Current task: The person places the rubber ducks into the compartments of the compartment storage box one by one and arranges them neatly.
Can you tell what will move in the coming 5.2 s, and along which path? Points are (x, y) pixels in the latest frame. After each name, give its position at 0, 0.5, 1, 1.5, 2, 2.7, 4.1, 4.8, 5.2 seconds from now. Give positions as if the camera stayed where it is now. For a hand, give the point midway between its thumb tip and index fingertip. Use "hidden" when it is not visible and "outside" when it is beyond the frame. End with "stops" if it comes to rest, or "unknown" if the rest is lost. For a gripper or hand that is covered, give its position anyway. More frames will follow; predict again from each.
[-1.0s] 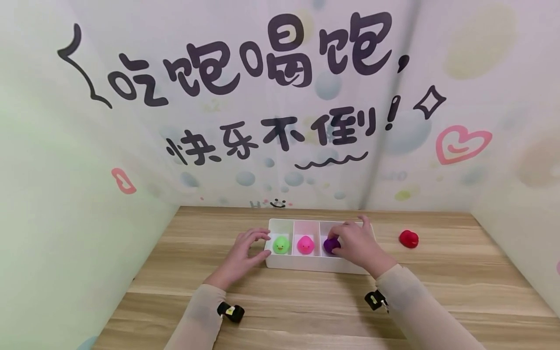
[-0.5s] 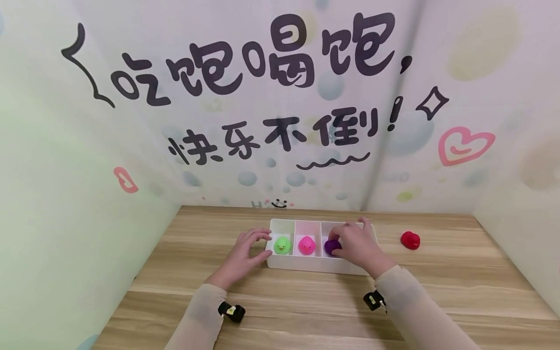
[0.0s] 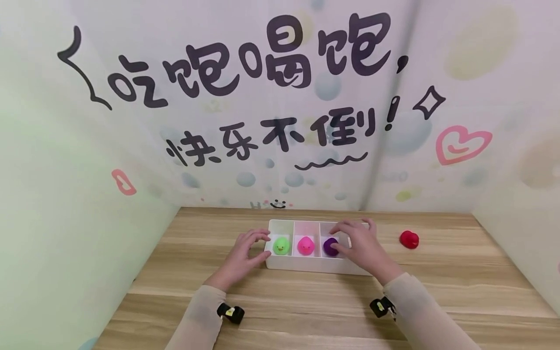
red rubber duck: (409, 239) (409, 239) (409, 239) (409, 239) (410, 240) (408, 240) (385, 226) (367, 229) (363, 239)
right hand: (330, 240) (357, 230) (385, 231) (406, 237) (411, 239) (405, 240) (382, 227) (366, 230) (360, 241)

